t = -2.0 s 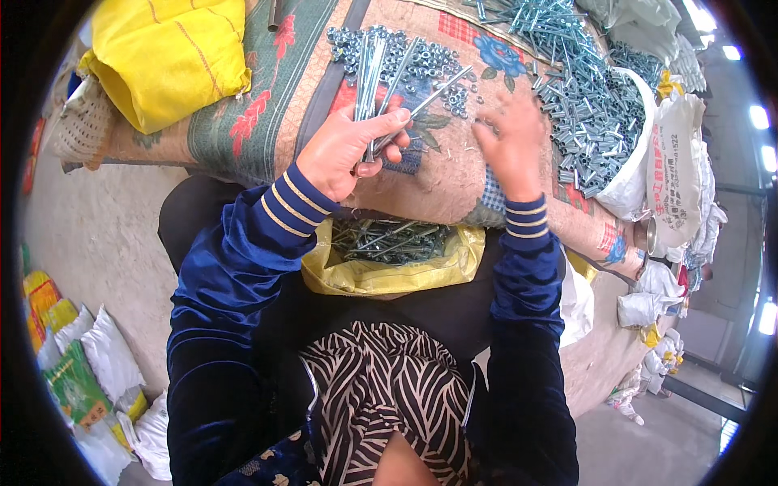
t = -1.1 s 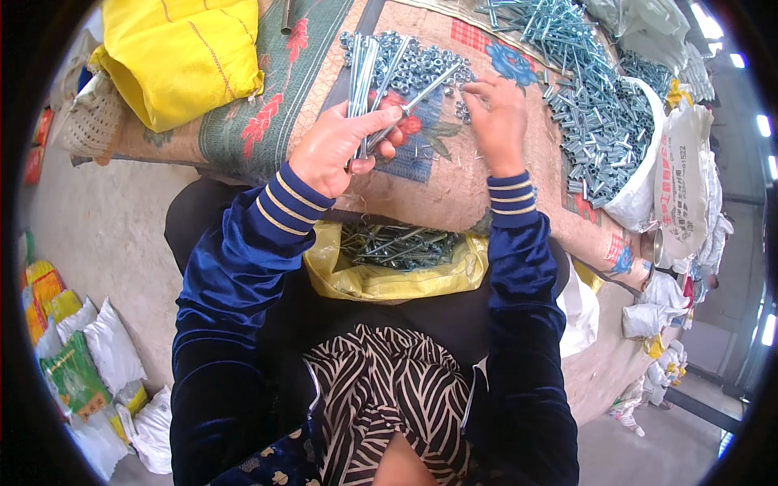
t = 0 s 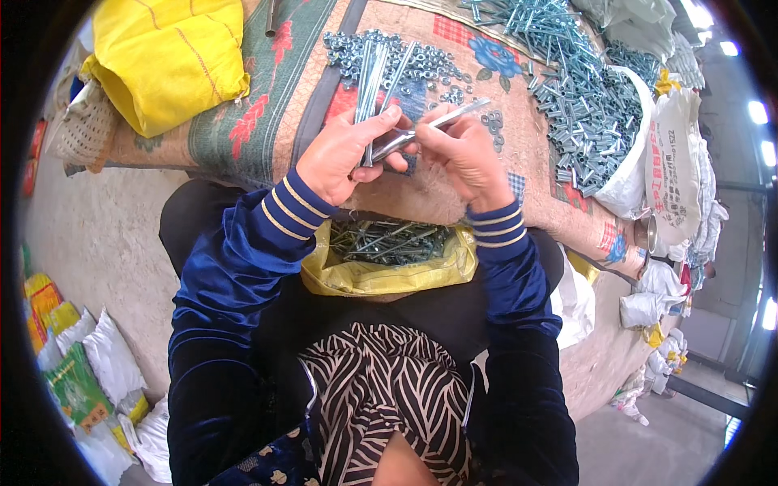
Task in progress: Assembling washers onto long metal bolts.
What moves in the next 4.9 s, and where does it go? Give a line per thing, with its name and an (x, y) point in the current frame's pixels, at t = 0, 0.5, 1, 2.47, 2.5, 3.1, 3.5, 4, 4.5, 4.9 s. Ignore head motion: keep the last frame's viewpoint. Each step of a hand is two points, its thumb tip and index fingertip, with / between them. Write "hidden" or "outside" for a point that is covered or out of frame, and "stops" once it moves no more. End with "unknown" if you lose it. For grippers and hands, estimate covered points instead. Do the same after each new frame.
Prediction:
bunch of long metal bolts: (370, 95) (383, 95) (395, 91) (388, 109) (385, 110) (407, 127) (410, 127) (390, 108) (350, 89) (348, 90)
long metal bolt: (429, 128) (461, 117) (455, 113) hidden hidden hidden hidden hidden hidden hidden
long metal bolt: hidden hidden hidden (411, 120) (410, 120) (430, 142) (432, 145) (430, 130) (393, 93) (394, 95)
short metal sleeve: hidden hidden hidden hidden hidden (516, 114) (500, 112) (402, 148) hidden hidden
small hex nut: (465, 109) (452, 119) (438, 119) hidden hidden hidden hidden hidden hidden hidden
left hand: (404, 113)/(413, 126) (412, 130)/(412, 140) (410, 136)/(407, 127) (404, 138)/(410, 139) (403, 139)/(410, 140) (421, 157)/(427, 161) (422, 162)/(427, 165) (411, 129)/(422, 136) (380, 106)/(381, 106) (377, 108)/(378, 107)
right hand: (427, 123)/(424, 123) (482, 93)/(462, 89) (464, 98)/(454, 104) (557, 148)/(568, 154) (557, 146)/(569, 154) (529, 119)/(521, 103) (509, 119)/(506, 93) (429, 137)/(425, 121) (443, 106)/(444, 101) (476, 127)/(479, 119)

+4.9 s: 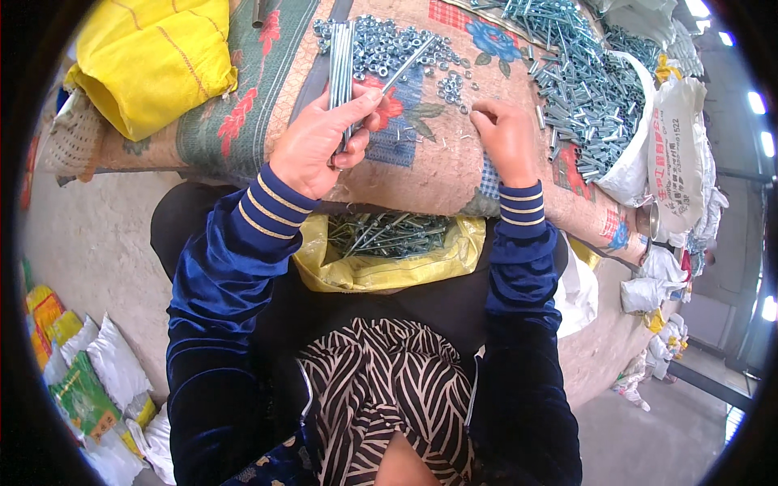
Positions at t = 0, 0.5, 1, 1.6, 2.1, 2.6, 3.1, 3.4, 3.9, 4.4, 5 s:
bunch of long metal bolts: (340, 80) (375, 98) (352, 84) (362, 89) (393, 97) (393, 87) (394, 91) (398, 92) (399, 97) (420, 111) (402, 112)
long metal bolt: (389, 84) (419, 122) (406, 96) (411, 112) (454, 111) (460, 105) (455, 102) (460, 106) (463, 112) (483, 103) hidden
small hex nut: hidden hidden hidden (462, 79) (457, 93) (451, 108) (442, 107) (443, 111) hidden hidden hidden
thin metal washer: (473, 111) (476, 92) (446, 101) (404, 116) hidden hidden hidden hidden hidden hidden hidden
left hand: (371, 98)/(373, 96) (403, 130)/(398, 132) (394, 110)/(393, 113) (398, 119)/(394, 121) (412, 124)/(411, 131) (414, 125)/(410, 118) (408, 130)/(405, 118) (411, 130)/(406, 120) (410, 137)/(407, 129) (413, 137)/(405, 129) (407, 143)/(422, 144)
right hand: (475, 114)/(478, 106) (487, 92)/(484, 82) (450, 64)/(457, 45) (474, 80)/(475, 70) (463, 104)/(458, 94) (498, 75)/(476, 78) (478, 81)/(459, 76) (465, 96)/(453, 79) (436, 119)/(437, 93) (443, 116)/(437, 117) (528, 111)/(527, 101)

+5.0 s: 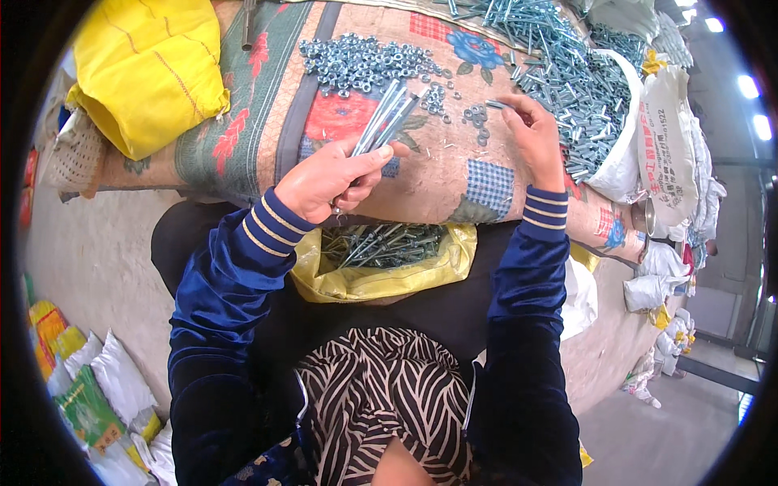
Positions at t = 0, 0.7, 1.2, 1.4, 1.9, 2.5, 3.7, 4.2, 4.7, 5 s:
bunch of long metal bolts: (381, 125) (369, 127) (340, 112) (330, 110) (336, 109) (347, 115) (315, 102) (348, 106) (352, 108) (359, 106)
long metal bolt: hidden (400, 153) (379, 120) (372, 115) (375, 123) (389, 131) (356, 105) (400, 127) (428, 116) (431, 116)
short metal sleeve: (496, 104) (463, 115) hidden hidden hidden hidden (334, 138) (369, 151) (395, 133) (395, 136)
small hex nut: hidden hidden hidden hidden hidden hidden (414, 88) (423, 98) (433, 112) (421, 121)
thin metal washer: hidden hidden hidden (468, 112) (457, 90) (443, 91) (353, 109) hidden hidden hidden
left hand: (386, 154)/(402, 154) (385, 147)/(398, 152) (370, 132)/(378, 140) (360, 127)/(368, 130) (363, 128)/(361, 128) (376, 140)/(376, 136) (346, 115)/(344, 115) (375, 131)/(382, 132) (379, 136)/(382, 145) (382, 149)/(376, 138)
right hand: (508, 114)/(506, 104) (477, 121)/(468, 106) (480, 107)/(480, 97) (474, 109)/(476, 101) (455, 89)/(462, 88) (451, 93)/(449, 86) (419, 95)/(422, 81) (424, 112)/(422, 99) (447, 83)/(425, 86) (454, 76)/(434, 79)

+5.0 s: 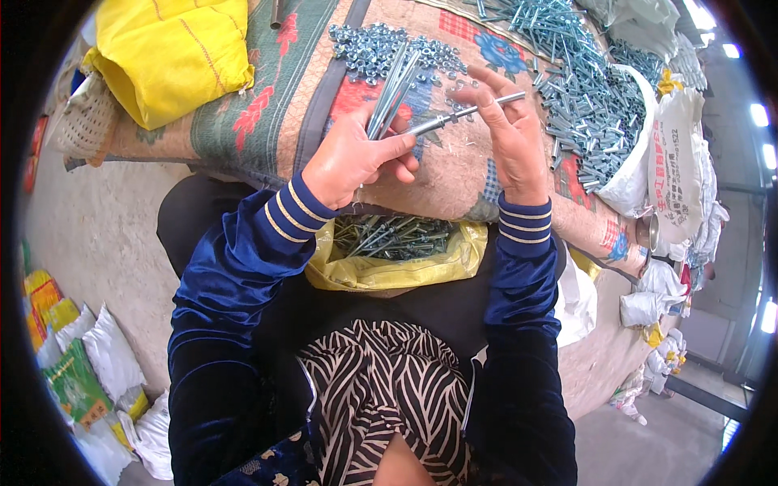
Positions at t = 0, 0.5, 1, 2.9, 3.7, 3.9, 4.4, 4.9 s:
bunch of long metal bolts: (393, 94) (395, 97) (412, 117) (347, 93) (401, 109) (405, 109) (370, 113) (354, 109)
long metal bolt: (463, 113) (461, 113) (463, 117) (432, 96) hidden hidden hidden hidden
long metal bolt: hidden hidden hidden hidden (422, 117) (431, 137) (424, 103) (397, 94)
short metal sleeve: (425, 128) (419, 131) (428, 138) (478, 116) hidden hidden hidden hidden
short metal sleeve: hidden hidden hidden hidden (491, 108) (497, 125) (396, 124) hidden
left hand: (412, 139)/(406, 128) (411, 144)/(406, 127) (413, 156)/(410, 141) (366, 88)/(388, 84) (395, 134)/(387, 120) (408, 139)/(414, 139) (392, 111)/(401, 128) (382, 110)/(385, 114)
right hand: (491, 76)/(469, 77) (490, 81)/(469, 81) (445, 124)/(445, 131) (494, 128)/(489, 119) (508, 111)/(503, 110) (518, 120)/(512, 120) (510, 104)/(509, 93) (476, 116)/(480, 108)

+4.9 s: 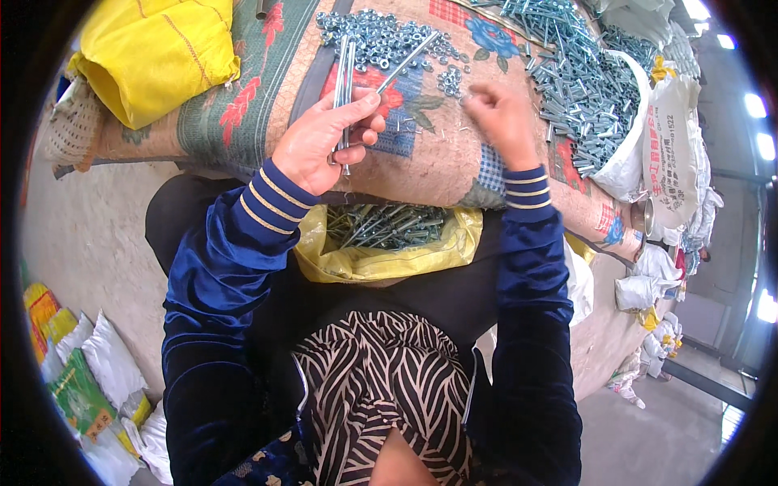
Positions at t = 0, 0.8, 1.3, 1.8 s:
bunch of long metal bolts: (344, 97) (378, 110) (331, 90) (326, 87)
long metal bolt: (389, 80) (423, 116) (379, 69) (372, 62)
thin metal washer: (466, 97) (479, 83) (369, 82) (363, 75)
left hand: (374, 97)/(377, 100) (404, 129)/(402, 130) (361, 92)/(364, 88) (353, 80)/(351, 77)
right hand: (469, 101)/(473, 93) (488, 94)/(484, 78) (458, 93)/(452, 82) (432, 62)/(436, 53)

